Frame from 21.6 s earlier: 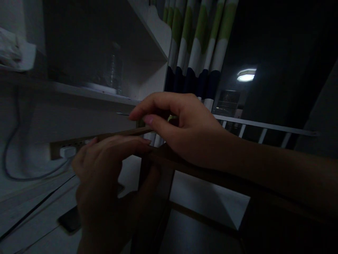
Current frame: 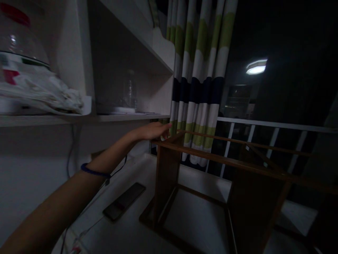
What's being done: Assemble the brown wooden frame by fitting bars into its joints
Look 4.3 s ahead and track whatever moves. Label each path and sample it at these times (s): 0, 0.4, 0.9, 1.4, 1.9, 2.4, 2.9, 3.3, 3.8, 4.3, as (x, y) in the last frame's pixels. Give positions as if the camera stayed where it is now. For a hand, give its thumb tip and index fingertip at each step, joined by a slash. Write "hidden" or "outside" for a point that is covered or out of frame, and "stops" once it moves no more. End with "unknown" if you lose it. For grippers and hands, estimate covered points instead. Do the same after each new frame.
brown wooden frame: (227, 194) (197, 178) (174, 169) (171, 172) (170, 172) (170, 173) (169, 174) (169, 176) stops
left hand: (174, 125)/(169, 139) (164, 146)/(164, 139) (161, 148)/(160, 144) (160, 149)/(159, 146) (162, 149)/(157, 146) (165, 151)/(158, 146) (164, 150)/(158, 146) (149, 140)/(159, 144) stops

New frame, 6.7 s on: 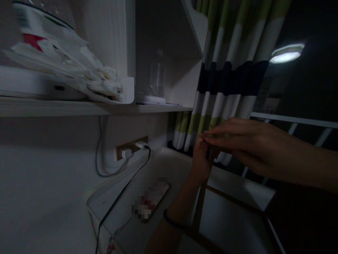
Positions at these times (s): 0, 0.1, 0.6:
small metal hex key: (211, 135) (210, 134) (233, 143)
right hand: (229, 147)/(205, 145) (233, 149)/(210, 148) (247, 147)/(248, 159)

